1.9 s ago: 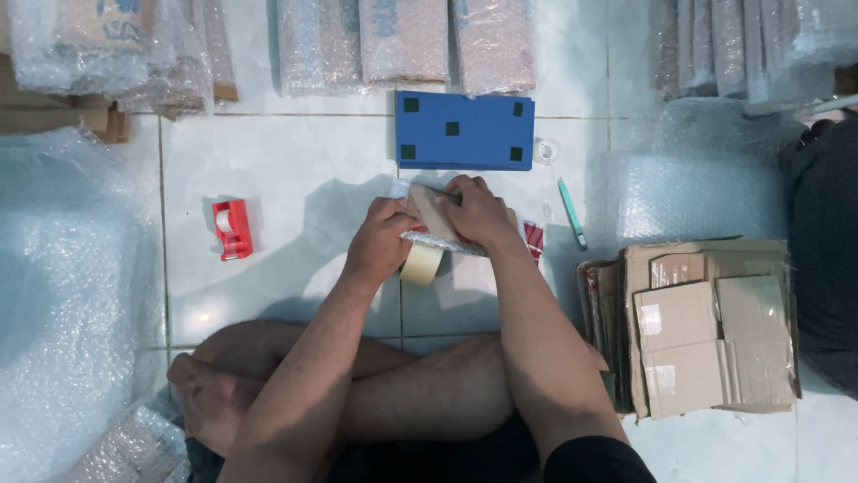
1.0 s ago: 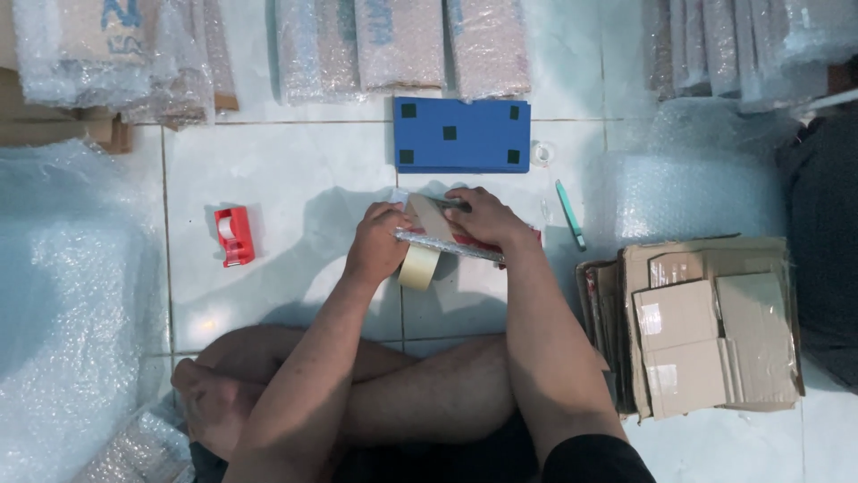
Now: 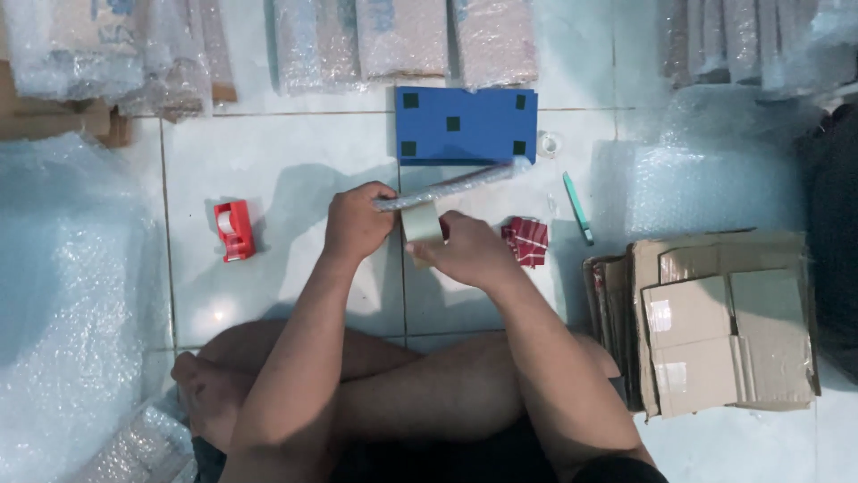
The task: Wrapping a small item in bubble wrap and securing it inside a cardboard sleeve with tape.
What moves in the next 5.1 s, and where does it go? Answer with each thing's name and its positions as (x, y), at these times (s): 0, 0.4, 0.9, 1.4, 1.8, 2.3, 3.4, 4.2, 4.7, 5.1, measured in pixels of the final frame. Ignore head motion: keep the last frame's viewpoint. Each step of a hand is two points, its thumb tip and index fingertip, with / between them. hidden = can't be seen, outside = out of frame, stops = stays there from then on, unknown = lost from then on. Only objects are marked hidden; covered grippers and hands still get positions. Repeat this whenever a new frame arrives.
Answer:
bubble-wrapped item in cardboard sleeve: (450, 185) (441, 172) (436, 182) (444, 196) (428, 185) (409, 164) (426, 167) (438, 202) (438, 198) (438, 195)
roll of clear packing tape: (424, 231) (420, 214) (426, 193) (428, 211) (417, 250) (414, 271) (411, 246) (418, 250) (412, 249) (416, 239)
left hand: (396, 213)/(394, 199) (400, 206)/(372, 172) (396, 198)/(395, 198) (401, 193)/(396, 193) (385, 177)/(377, 179) (358, 163)/(347, 159) (353, 171)/(364, 181) (387, 214)/(393, 228) (354, 234)/(379, 194) (380, 227)/(393, 206)
right hand: (411, 246)/(440, 239) (420, 200)/(421, 203) (421, 193)/(430, 178) (414, 209)/(430, 193) (406, 254)/(426, 227) (405, 268)/(416, 253) (394, 258)/(408, 238) (408, 248)/(438, 222) (406, 240)/(432, 221) (413, 236)/(437, 211)

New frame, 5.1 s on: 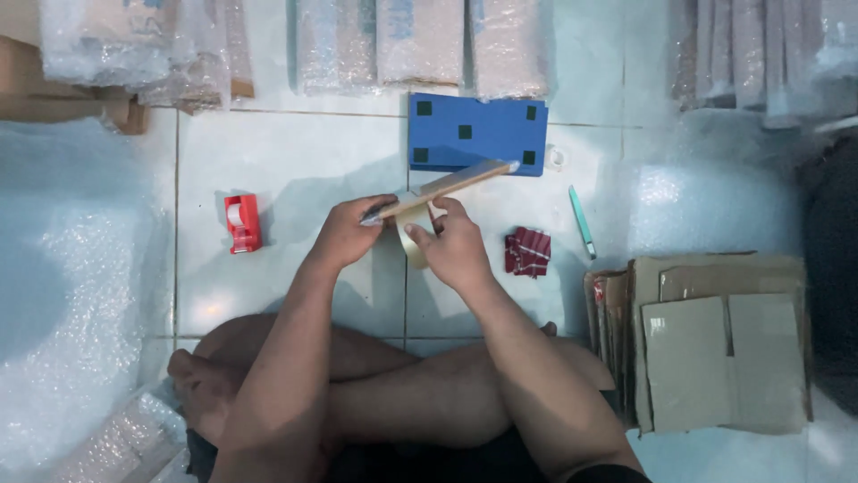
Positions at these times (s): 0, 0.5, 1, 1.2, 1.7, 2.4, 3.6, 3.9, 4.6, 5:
bubble-wrapped item in cardboard sleeve: (440, 190) (434, 194) (438, 218) (430, 228) stops
roll of clear packing tape: (417, 235) (416, 212) (415, 241) (411, 241) (412, 233) (399, 232) (405, 238) (408, 239) (419, 241) (423, 250)
green utility knife: (582, 223) (582, 223) (582, 223) (582, 223) (586, 207) (487, 137) (369, 184) (380, 191) (373, 196) (376, 201)
left hand: (381, 222)/(394, 200) (386, 198)/(389, 203) (397, 210)/(382, 209) (397, 221)/(374, 223) (407, 220)/(417, 229) (392, 216)/(387, 225) (401, 235)/(405, 235) (401, 236)/(405, 239) (417, 239)/(434, 246) (422, 249)/(398, 256)
right hand: (414, 231)/(439, 207) (407, 220)/(436, 187) (412, 233)/(433, 214) (412, 236)/(427, 220) (582, 220)/(596, 209) (517, 168)/(511, 135) (420, 177)/(410, 185) (429, 182)/(423, 191) (417, 203)/(412, 203) (418, 211)/(413, 213)

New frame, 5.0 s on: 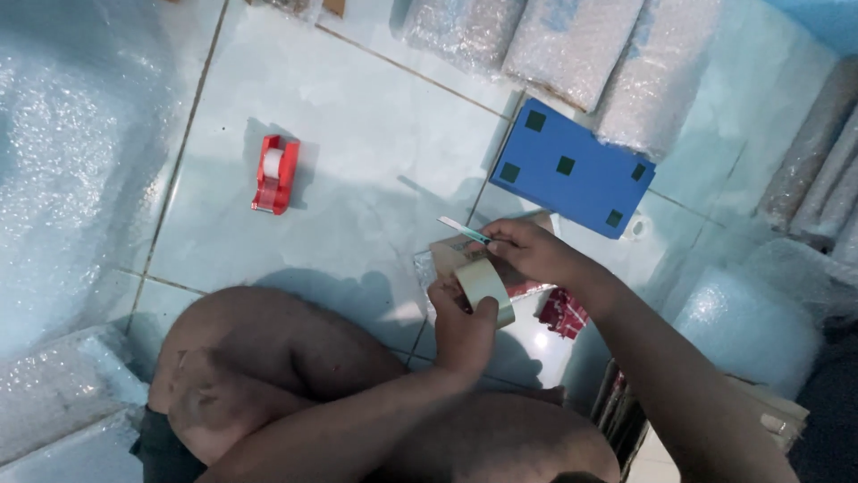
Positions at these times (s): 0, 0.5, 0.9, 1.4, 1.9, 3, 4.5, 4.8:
green utility knife: (479, 236) (473, 240) (473, 239) (478, 231) (495, 246) (488, 248) (498, 245) (531, 244)
left hand: (490, 298)/(446, 279) (485, 276)/(465, 263) (488, 278)/(463, 269) (486, 277)/(460, 267) (488, 285)/(465, 270) stops
right hand: (495, 246)/(483, 242) (488, 248)/(475, 246) (490, 248)/(476, 245) (499, 241)/(486, 236) (518, 240)/(518, 244) (500, 237)/(521, 246) (520, 236)/(534, 243) (559, 238)/(563, 243)

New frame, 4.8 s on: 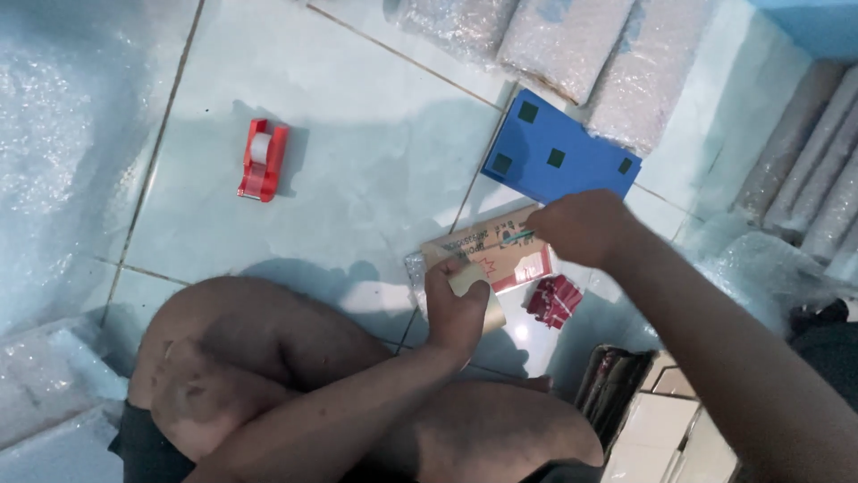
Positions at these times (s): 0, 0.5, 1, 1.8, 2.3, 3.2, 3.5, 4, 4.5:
roll of clear packing tape: (477, 298) (480, 302) (479, 305) (482, 307) (500, 337) (560, 327) (595, 350) (623, 306) (609, 285)
green utility knife: (520, 236) (654, 245) (617, 276) (615, 288) stops
left hand: (479, 280)/(455, 261) (484, 280)/(459, 262) (480, 279)/(454, 262) (493, 288)/(467, 270) (514, 337)/(495, 305) (545, 330)/(556, 286) (548, 333)/(577, 297) (551, 325)/(574, 263) (464, 267)/(462, 215)
right hand: (549, 230)/(553, 235) (646, 266)/(661, 253) (612, 288)/(629, 277) (458, 245)/(458, 237) (438, 250)/(455, 229) (561, 298)/(571, 261) (563, 293)/(566, 278) (607, 273)/(608, 269) (608, 264)/(623, 259)

